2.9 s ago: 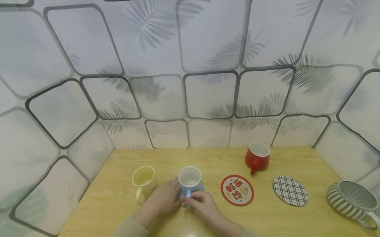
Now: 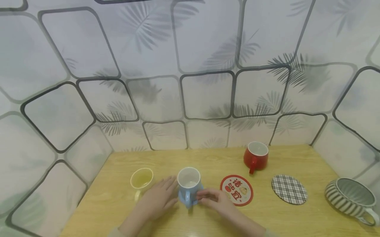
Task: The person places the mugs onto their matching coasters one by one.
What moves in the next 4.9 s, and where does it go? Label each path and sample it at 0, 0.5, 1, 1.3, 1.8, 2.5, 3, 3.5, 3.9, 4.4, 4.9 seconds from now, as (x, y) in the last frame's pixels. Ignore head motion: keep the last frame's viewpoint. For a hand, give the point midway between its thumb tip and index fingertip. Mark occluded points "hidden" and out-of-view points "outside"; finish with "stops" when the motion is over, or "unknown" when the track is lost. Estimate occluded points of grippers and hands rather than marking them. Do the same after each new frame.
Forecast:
left hand: (178, 189) (178, 183) (180, 173) (186, 172) (199, 179) (216, 191) (223, 196) (226, 200) (227, 200) (229, 198) (228, 195)
right hand: (198, 196) (208, 187) (217, 176) (221, 173) (227, 170) (237, 167) (243, 167) (249, 168) (253, 169) (258, 169) (259, 169)

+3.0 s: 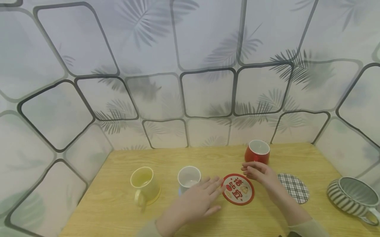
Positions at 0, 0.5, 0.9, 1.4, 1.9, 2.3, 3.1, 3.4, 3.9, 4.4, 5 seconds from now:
left hand: (224, 196) (227, 199) (228, 199) (230, 197) (229, 194) (229, 191) stops
right hand: (244, 166) (250, 167) (254, 168) (260, 168) (260, 168) (262, 166) (261, 165) (258, 164) (256, 164) (254, 163) (251, 164)

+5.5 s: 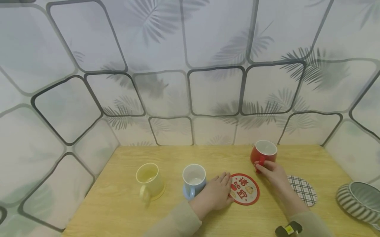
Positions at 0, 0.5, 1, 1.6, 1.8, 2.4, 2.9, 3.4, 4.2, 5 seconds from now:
red mug: (264, 154) (264, 153) (264, 154) (266, 154) (265, 153) (264, 156) (262, 159) (259, 162) (256, 167) (252, 172)
right hand: (255, 164) (254, 163) (254, 164) (255, 162) (256, 163) (256, 167) (254, 172) (254, 176) (252, 182) (249, 188)

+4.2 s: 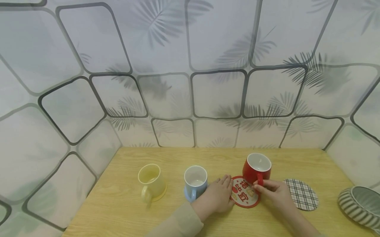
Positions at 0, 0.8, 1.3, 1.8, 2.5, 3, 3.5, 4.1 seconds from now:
red mug: (257, 169) (253, 174) (249, 177) (247, 179) stops
right hand: (253, 185) (250, 191) (247, 193) (246, 195) (246, 198) stops

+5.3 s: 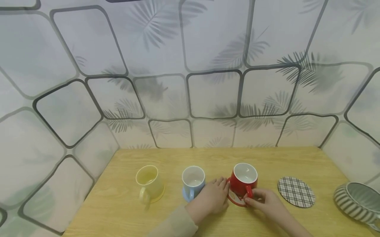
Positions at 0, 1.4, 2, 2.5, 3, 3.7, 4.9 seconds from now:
left hand: (229, 192) (231, 203) (238, 205) (245, 208) (253, 215) (262, 219) (272, 224)
right hand: (244, 199) (253, 195) (258, 190) (265, 188) (272, 187) (284, 187) (299, 184)

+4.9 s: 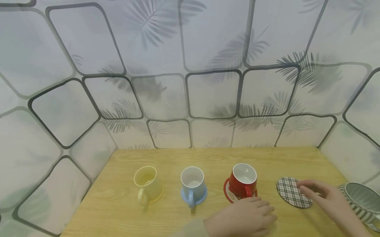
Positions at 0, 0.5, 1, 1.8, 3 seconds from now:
left hand: (271, 225) (273, 218) (277, 217) (280, 213) (289, 203)
right hand: (299, 184) (305, 183) (311, 184) (327, 187) unknown

